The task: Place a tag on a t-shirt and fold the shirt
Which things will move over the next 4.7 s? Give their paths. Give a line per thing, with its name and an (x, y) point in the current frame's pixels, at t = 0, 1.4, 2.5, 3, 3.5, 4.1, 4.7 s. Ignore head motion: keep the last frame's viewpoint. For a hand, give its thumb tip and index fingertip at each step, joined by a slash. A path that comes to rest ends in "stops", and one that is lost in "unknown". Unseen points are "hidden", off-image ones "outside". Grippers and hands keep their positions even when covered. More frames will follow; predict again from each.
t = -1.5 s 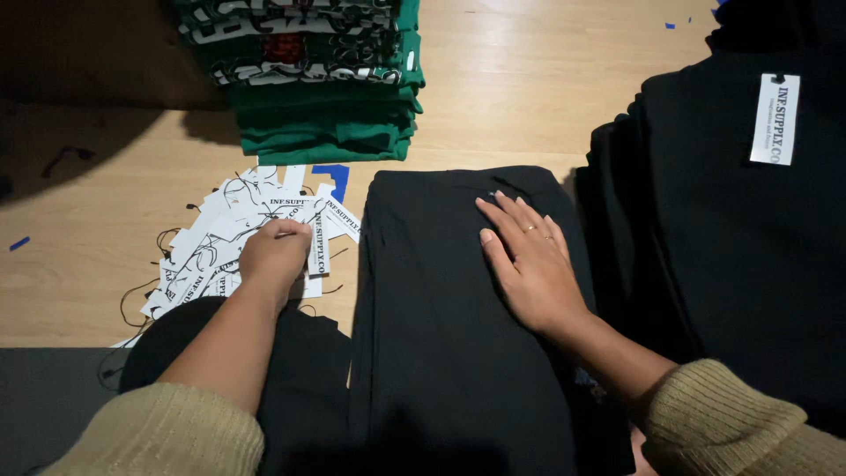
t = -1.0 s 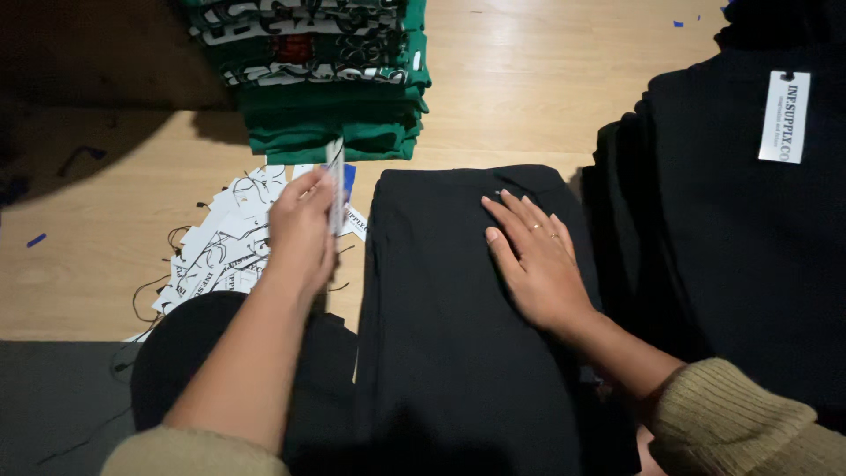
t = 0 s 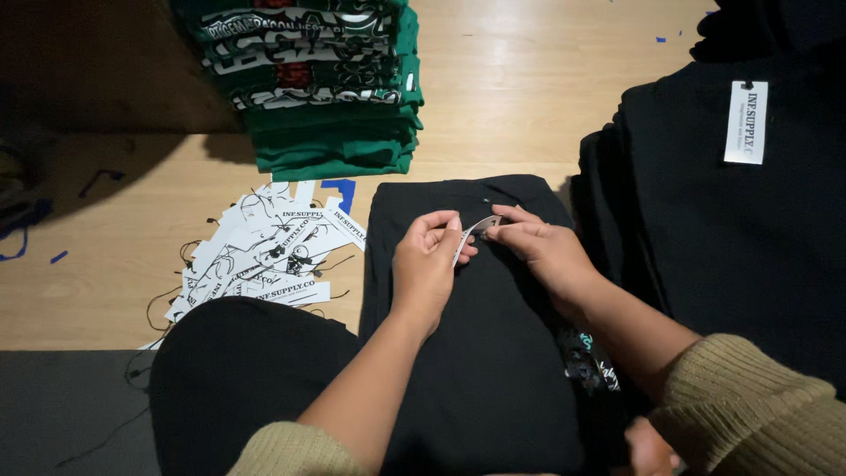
white INF.SUPPLY.CO hang tag: (469, 234) (440, 242) (430, 251) (435, 252) (420, 263) (411, 268) (406, 253)
left hand: (456, 222)/(455, 216) (417, 234)/(419, 228) (502, 220)/(500, 233) (526, 235)/(520, 202) (511, 230)/(504, 232) (482, 205)/(476, 197) (468, 195)/(469, 198)
right hand: (487, 232)/(485, 235) (522, 230)/(526, 241) (522, 204)/(537, 245) (514, 208)/(520, 253) (503, 209)/(511, 246) (489, 210)/(491, 214) (492, 206)/(491, 193)

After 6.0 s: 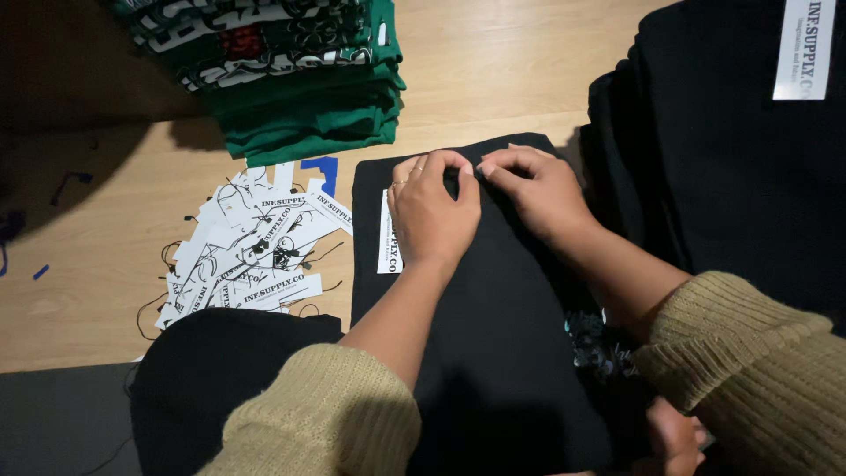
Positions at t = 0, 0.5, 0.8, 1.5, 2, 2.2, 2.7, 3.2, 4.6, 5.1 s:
left hand: (465, 172)/(461, 175) (467, 170)/(470, 171) (472, 173)/(473, 173) (479, 176)/(481, 169) (476, 180)/(476, 176) (478, 180)/(474, 174) (474, 179)/(476, 176) (474, 180)/(474, 174) (486, 181)/(479, 167) (485, 174)/(476, 171)
right hand: (482, 171)/(483, 167) (484, 174)/(483, 166) (484, 174)/(484, 165) (489, 174)/(489, 165) (485, 180)/(488, 168) (487, 178)/(489, 169) (488, 176)/(490, 171) (481, 177)/(488, 168) (495, 174)/(498, 178) (571, 125)/(563, 124)

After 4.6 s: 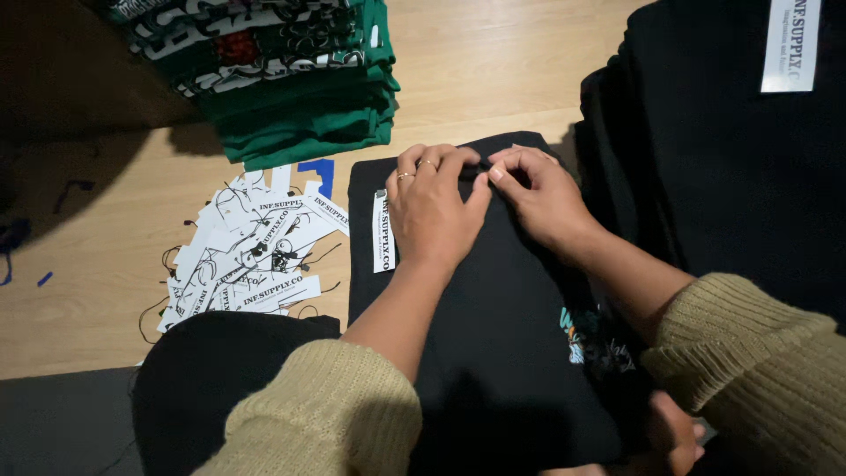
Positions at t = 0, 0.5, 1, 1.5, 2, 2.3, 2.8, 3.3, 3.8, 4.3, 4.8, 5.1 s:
white INF.SUPPLY.CO hang tag: (383, 231) (383, 237) (434, 176) (472, 219) (464, 213) (466, 215) (468, 213) (475, 211) (477, 209) (476, 202) stops
left hand: (481, 179)/(474, 165) (479, 172)/(471, 170) (444, 188)/(423, 163) (488, 221)/(476, 184) (479, 213)/(470, 183) (478, 215)/(472, 184) (470, 210)/(468, 184) (468, 209)/(466, 184) (470, 212)/(464, 184) (476, 217)/(456, 178) (476, 214)/(458, 180) (475, 215)/(467, 180)
right hand: (490, 172)/(493, 176) (564, 122)/(556, 121) (506, 186)/(509, 192) (495, 213)/(496, 210) (490, 203)/(482, 191) (486, 227)/(495, 209) (474, 220)/(502, 205) (485, 222)/(511, 203) (484, 228)/(515, 173) (490, 225)/(498, 196) (491, 221)/(501, 207) (495, 224)/(498, 196)

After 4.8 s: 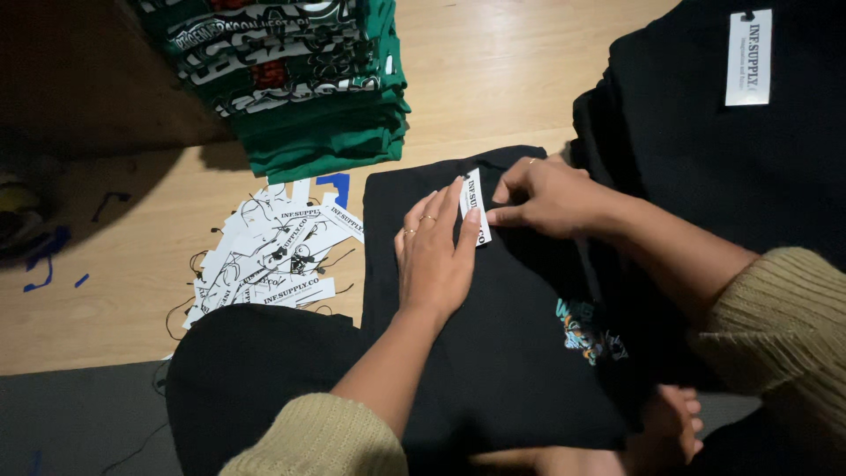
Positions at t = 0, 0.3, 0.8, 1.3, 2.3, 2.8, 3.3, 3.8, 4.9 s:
white INF.SUPPLY.CO hang tag: (475, 208) (478, 206) (480, 209) (477, 211) (479, 207) (479, 207) (479, 207) (477, 205) (509, 97)
folded black t-shirt with colorful chest print: (492, 297) (492, 297) (492, 297) (492, 297) (492, 297) (488, 300) (486, 299) (485, 291) (516, 218)
left hand: (473, 210)/(458, 183) (472, 210)/(466, 182) (472, 209)/(474, 191) (478, 225)/(475, 188) (445, 213)/(412, 196) (396, 219)/(371, 223) (378, 222)/(361, 235) (378, 211)/(369, 213) (376, 119)/(368, 88)
right hand: (488, 220)/(497, 209) (492, 224)/(495, 200) (471, 213)/(507, 217) (492, 197)/(508, 169) (529, 236)/(549, 204) (552, 217)/(574, 200) (557, 207)/(573, 212) (565, 205)/(574, 189) (638, 91)/(640, 48)

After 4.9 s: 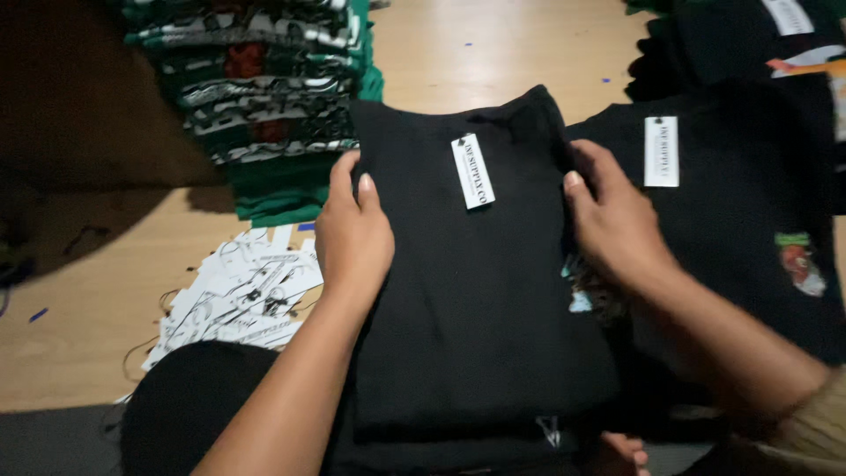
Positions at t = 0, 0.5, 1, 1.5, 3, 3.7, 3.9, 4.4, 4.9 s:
white INF.SUPPLY.CO hang tag: (472, 171) (701, 110) (745, 157) (731, 149) stops
folded black t-shirt with colorful chest print: (476, 271) (719, 231) (732, 241) (709, 225) stops
white INF.SUPPLY.CO hang tag: (264, 332) (264, 332) (264, 332) (264, 332) (264, 332) (304, 322) (318, 326) (293, 332) (296, 331)
left hand: (359, 180)/(354, 155) (566, 108)/(580, 87) (641, 190)/(646, 150) (822, 249)/(762, 175) (444, 280)/(435, 250) (311, 322)/(312, 315) (328, 336)/(324, 327) (277, 288)/(284, 290) (317, 314)/(315, 322)
right hand: (572, 174)/(574, 141) outside outside (744, 154)/(772, 115) (457, 311)/(463, 266) (450, 307)/(461, 267) unknown

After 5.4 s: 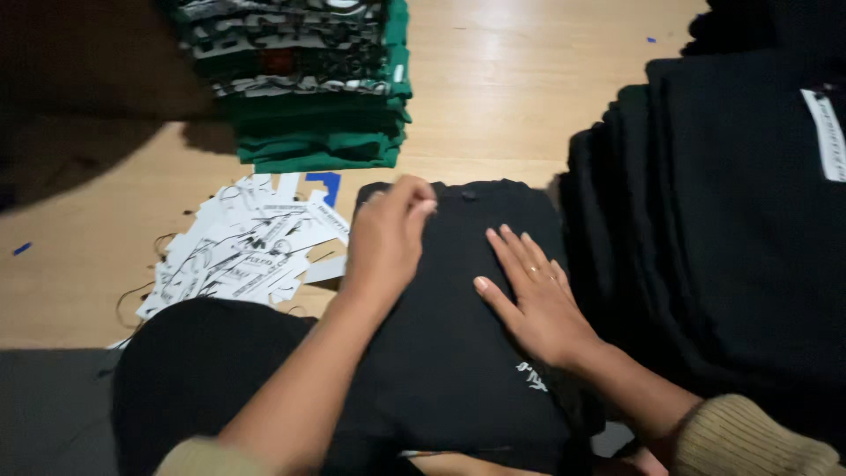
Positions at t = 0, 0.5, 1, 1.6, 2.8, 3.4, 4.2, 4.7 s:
white INF.SUPPLY.CO hang tag: (324, 268) (333, 264) (337, 256) (339, 254) (347, 263) stops
left hand: (428, 206)/(430, 200) (450, 196)/(454, 198) (453, 199)/(448, 187) (452, 202)/(446, 192) (466, 201)/(462, 183) (461, 195)/(453, 188) (458, 199)/(454, 186) (460, 200)/(467, 187)
right hand: (478, 281)/(488, 235) (466, 257)/(463, 195) (480, 217)/(471, 199) (480, 216)/(472, 203) (483, 219)/(486, 193) (477, 208)/(476, 198) (476, 198)/(479, 200) (478, 200)/(481, 199)

